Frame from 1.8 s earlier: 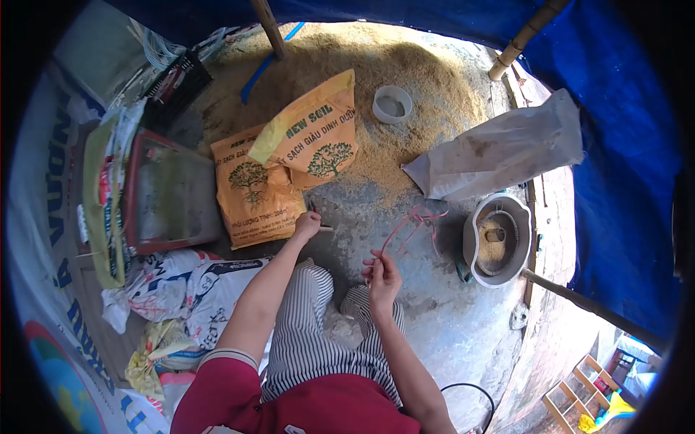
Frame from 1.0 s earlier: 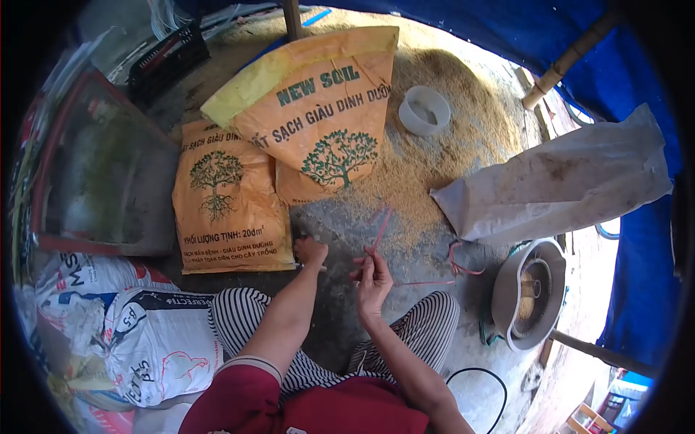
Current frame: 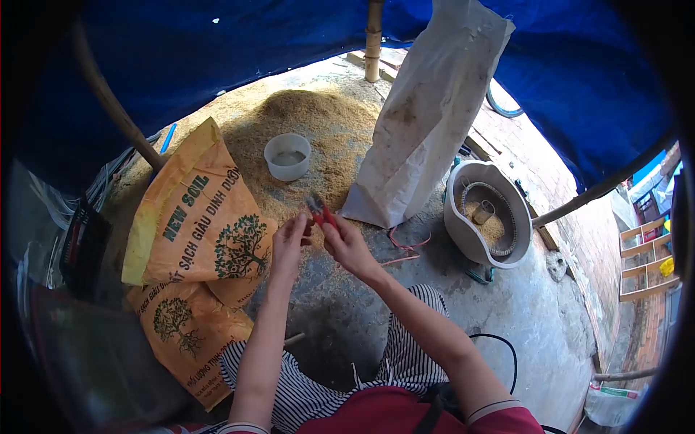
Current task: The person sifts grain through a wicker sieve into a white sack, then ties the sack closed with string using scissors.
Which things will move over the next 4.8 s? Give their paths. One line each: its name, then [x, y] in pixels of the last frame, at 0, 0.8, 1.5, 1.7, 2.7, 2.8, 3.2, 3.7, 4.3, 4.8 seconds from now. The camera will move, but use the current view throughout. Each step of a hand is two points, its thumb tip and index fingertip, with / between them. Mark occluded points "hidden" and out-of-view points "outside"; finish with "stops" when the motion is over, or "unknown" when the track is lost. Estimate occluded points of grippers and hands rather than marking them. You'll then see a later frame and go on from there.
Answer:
red-handled thread snips: [321, 214] [333, 236] [331, 239] [344, 232] [340, 229] [319, 240] [319, 234] [326, 255] [321, 247] [319, 244]
length of pink plastic string: [307, 226] [259, 222] [280, 225] [281, 222] [326, 215] [318, 229] [300, 240] [298, 232] [297, 233] [292, 237]
left hand: [307, 219]/[311, 222] [254, 219]/[257, 215] [256, 221]/[258, 215] [244, 218]/[248, 212] [272, 226]/[277, 216] [307, 237]/[314, 227] [290, 229]/[306, 229] [266, 225]/[282, 228] [261, 223]/[276, 230] [275, 222]/[285, 235]
right hand: [325, 225]/[318, 224] [333, 238]/[336, 230] [319, 245]/[321, 248] [334, 233]/[337, 232] [334, 234]/[338, 228] [315, 241]/[319, 233] [310, 241]/[316, 232] [327, 240]/[311, 251] [323, 235]/[309, 247] [321, 235]/[310, 249]

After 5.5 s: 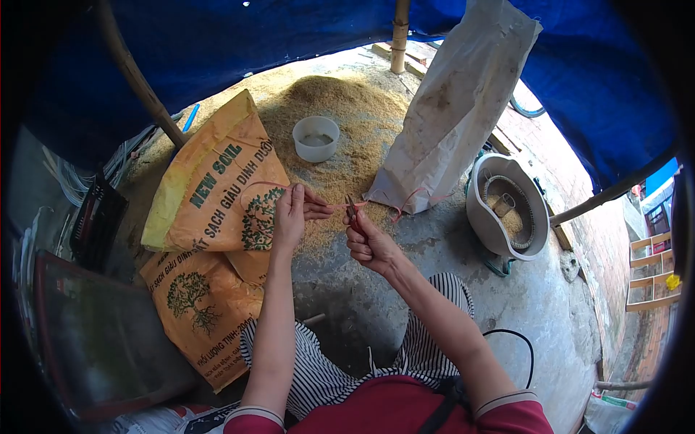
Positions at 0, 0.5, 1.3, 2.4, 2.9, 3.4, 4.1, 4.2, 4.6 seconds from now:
red-handled thread snips: [354, 217] [382, 212] [378, 215] [298, 308] [297, 311] [242, 333] hidden hidden hidden
length of pink plastic string: [331, 204] [304, 196] [326, 203] [299, 192] [286, 196] [252, 198] [265, 195] [266, 191] [295, 179]
left hand: [298, 184]/[311, 196] [286, 180]/[299, 189] [312, 191]/[315, 198] [304, 221]/[302, 221] [291, 225]/[289, 225] [258, 226]/[257, 227] [278, 219]/[279, 218] [280, 218]/[282, 217] [309, 207]/[309, 209]
right hand: [362, 211]/[348, 223] [392, 201]/[365, 206] [389, 199]/[366, 206] [299, 320]/[296, 308] [296, 319]/[293, 308] [245, 339]/[238, 332] [264, 337]/[260, 333] [274, 331]/[270, 328] [374, 237]/[373, 236]

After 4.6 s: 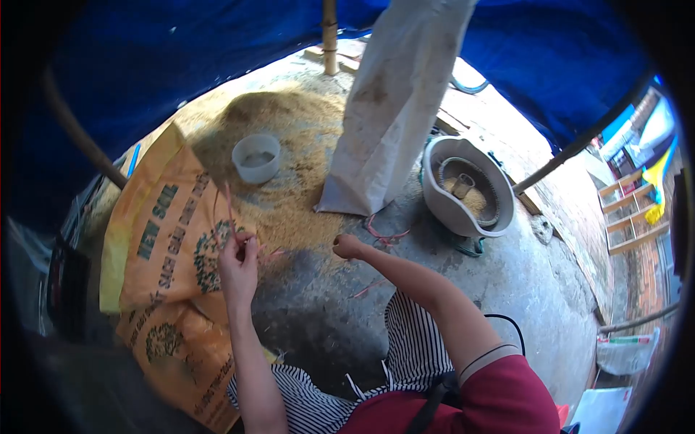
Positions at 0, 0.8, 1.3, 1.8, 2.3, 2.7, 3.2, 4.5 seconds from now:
white woven sack: [389, 109] [389, 109] [389, 109] [389, 109] [389, 109] [389, 89] [392, 93] [367, 89]
length of pink plastic string: [231, 212] [353, 186] [371, 193] [366, 196] [351, 191] [353, 177] [335, 179] [284, 151]
tangle of pink plastic string: [383, 233] [389, 231] [392, 229] [432, 218] stops
left hand: [252, 239]/[253, 240] [363, 212]/[361, 212] [375, 220]/[374, 220] [368, 220]/[367, 221] [358, 210]/[357, 211] [356, 204]/[354, 203] [344, 205]/[341, 206] [313, 177]/[310, 173]
right hand: [333, 251]/[332, 249] [392, 255]/[390, 249] [394, 254]/[390, 246] [423, 233]/[427, 232] [427, 95]/[454, 89] [415, 76]/[457, 71] [445, 87]/[460, 87] [448, 75]/[443, 105]

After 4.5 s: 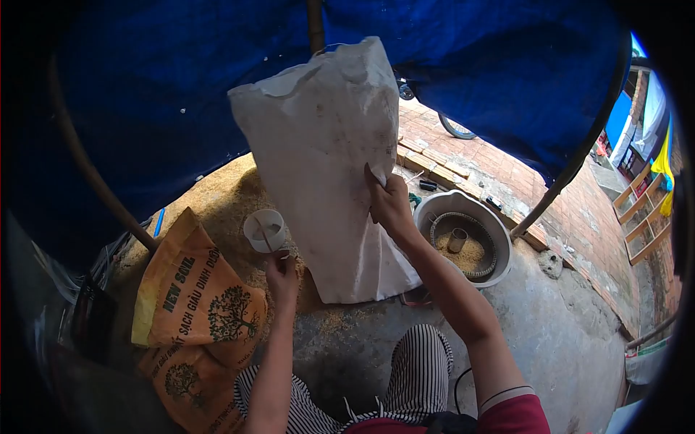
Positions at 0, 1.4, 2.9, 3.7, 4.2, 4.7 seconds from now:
white woven sack: [337, 174] [310, 222] [351, 222] [380, 211] [370, 221] [350, 177]
length of pink plastic string: [266, 239] [263, 244] [271, 217] [316, 199] [315, 188] [258, 134]
left hand: [290, 258]/[288, 255] [317, 254]/[310, 246] [332, 223]/[328, 206] [363, 223]/[367, 204] [373, 207]/[365, 177] [359, 148]/[335, 121]
right hand: [367, 171]/[369, 197] [348, 171]/[334, 186] [355, 223]/[353, 206] [409, 189]/[402, 180] [371, 251]/[367, 203] [327, 169]/[329, 147]

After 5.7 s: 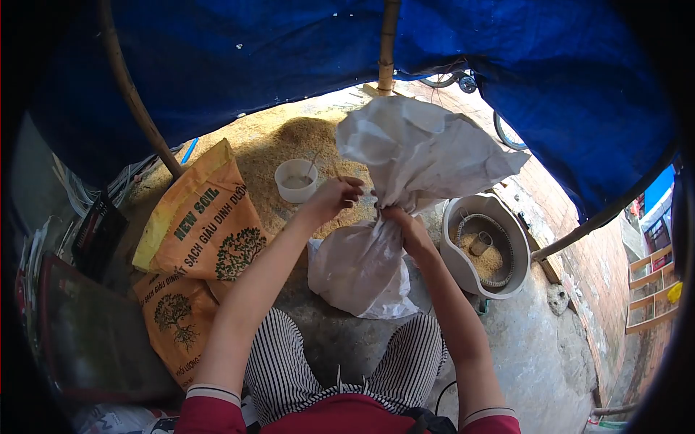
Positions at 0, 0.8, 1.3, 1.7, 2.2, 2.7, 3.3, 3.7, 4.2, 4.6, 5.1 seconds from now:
white woven sack: [386, 212] [394, 204] [382, 205] [379, 204] [405, 188] [379, 191] [390, 205] [374, 203] [373, 200] [363, 197] [354, 198]
length of pink plastic string: [326, 163] [350, 173] [378, 203] [402, 229] [405, 254] [412, 231] [394, 216] [373, 220] [365, 216] [361, 198] [371, 200]
left hand: [348, 183]/[359, 182] [323, 166]/[314, 186] [324, 213]/[318, 243] [436, 251]/[436, 276] [401, 182]/[415, 213] [443, 274]/[438, 279] [385, 256]/[387, 254] [373, 189]/[368, 163] [386, 174]/[392, 154] [354, 146]/[367, 132] [314, 144]/[328, 136]
right hand: [387, 210]/[382, 204] [393, 194]/[395, 177] [384, 183]/[392, 179] [376, 208]/[396, 205] [392, 197]/[420, 209] [389, 204]/[391, 212] [406, 222]/[413, 222] [394, 226]/[394, 212] [386, 219]/[378, 195] [383, 213]/[392, 208] [393, 211]/[392, 226]

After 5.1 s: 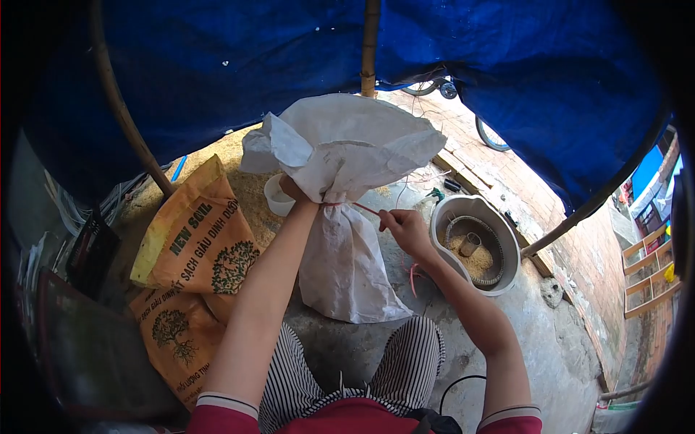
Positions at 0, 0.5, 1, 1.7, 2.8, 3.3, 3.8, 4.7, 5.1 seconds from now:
white woven sack: [342, 206] [341, 199] [321, 211] [334, 205] [320, 212] stops
length of pink plastic string: [358, 206] [322, 216] [293, 172] [319, 165] [284, 187] [320, 208] [322, 221] [319, 213] [322, 221]
left hand: [302, 157]/[315, 149] [300, 164]/[303, 164] [300, 210]/[306, 206] [332, 197]/[336, 179] [310, 207]/[307, 197] [313, 212]/[313, 210] [313, 239]/[316, 232] [304, 221]/[308, 212] [294, 225]/[299, 211]
right hand: [379, 215]/[380, 229] [326, 215]/[321, 218] [311, 210]/[302, 195] [331, 205]/[332, 197] [321, 183]/[316, 197] [326, 179]/[322, 196] [314, 193]/[322, 209] [327, 223]/[341, 218] [347, 231]/[355, 230]

